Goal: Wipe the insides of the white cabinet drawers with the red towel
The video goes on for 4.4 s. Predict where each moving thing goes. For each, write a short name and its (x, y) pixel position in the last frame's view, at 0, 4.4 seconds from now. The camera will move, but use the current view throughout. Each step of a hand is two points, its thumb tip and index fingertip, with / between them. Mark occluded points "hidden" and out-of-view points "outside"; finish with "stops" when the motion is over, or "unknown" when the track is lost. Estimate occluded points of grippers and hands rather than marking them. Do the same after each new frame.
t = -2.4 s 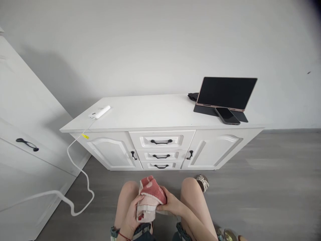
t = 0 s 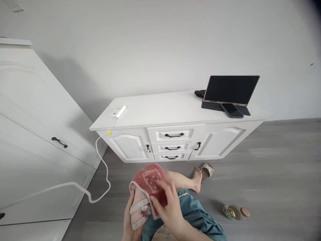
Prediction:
red and pink patterned towel: (148, 191) (168, 154)
white drawer with black handle: (173, 147) (179, 174)
left hand: (138, 192)/(144, 187) (177, 178)/(175, 175)
right hand: (153, 199)/(155, 182) (172, 160)/(168, 155)

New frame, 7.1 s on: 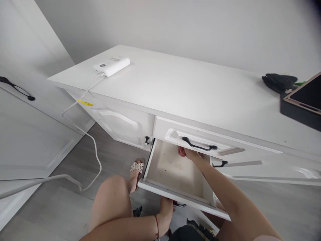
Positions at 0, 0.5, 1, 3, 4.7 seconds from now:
red and pink patterned towel: hidden (179, 174) (209, 183) (166, 189) (180, 184)
white drawer with black handle: (179, 200) (176, 196) (178, 189) (181, 187) (182, 183)
left hand: (174, 195)/(172, 193) (174, 194)/(172, 191) (175, 191)/(175, 187) (169, 189)/(169, 189) (171, 177)/(173, 180)

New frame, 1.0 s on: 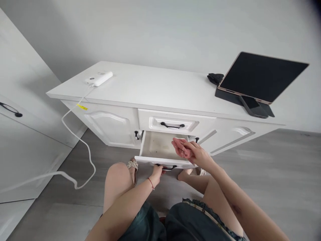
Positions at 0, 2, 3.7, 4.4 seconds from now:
red and pink patterned towel: (182, 149) (158, 172) (166, 159) (182, 163)
white drawer with black handle: (166, 164) (167, 161) (167, 158) (168, 156)
left hand: (165, 167)/(164, 164) (159, 166)/(159, 165) (159, 157)/(161, 158) (165, 158)/(162, 159)
right hand: (189, 154)/(181, 145) (159, 175)/(156, 171) (166, 166)/(162, 165) (183, 167)/(179, 161)

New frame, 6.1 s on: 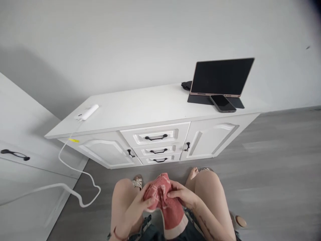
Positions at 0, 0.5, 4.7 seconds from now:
red and pink patterned towel: (165, 202) outside hidden
white drawer with black handle: (156, 136) (156, 136) (160, 175)
left hand: (155, 196)/(156, 184) outside/(135, 218) unknown
right hand: (168, 197)/(160, 186) outside/(172, 214) (159, 186)/(157, 187)

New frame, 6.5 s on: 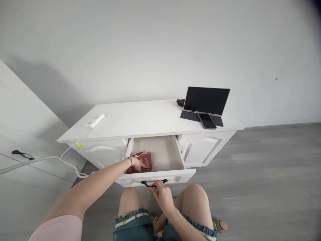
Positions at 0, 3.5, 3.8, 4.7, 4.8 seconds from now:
red and pink patterned towel: (141, 163) (170, 164) (161, 167) outside outside
left hand: (141, 174)/(148, 168) (166, 172)/(174, 173) (156, 168)/(161, 171) (106, 230)/(108, 231) (107, 228)/(109, 225)

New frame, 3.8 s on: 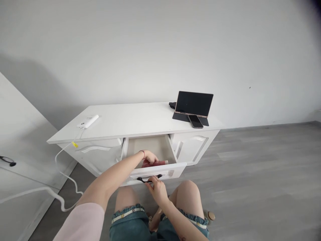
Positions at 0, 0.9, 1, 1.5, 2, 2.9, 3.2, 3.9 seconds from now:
red and pink patterned towel: (156, 163) (112, 238) (112, 233) (115, 184) (141, 175) (171, 179) (164, 182) (113, 188)
left hand: (151, 165)/(156, 168) (105, 223)/(107, 224) (106, 221)/(107, 219) (125, 182)/(121, 180) (146, 185)/(148, 180) (173, 186)/(178, 178) (163, 189)/(168, 180) (118, 185)/(117, 183)
right hand: (148, 182)/(148, 183) (149, 184)/(148, 183) (149, 184)/(148, 183) (149, 185)/(148, 183) (154, 189)/(150, 181) (186, 175)/(184, 169) (171, 170)/(169, 163) (170, 172)/(169, 164)

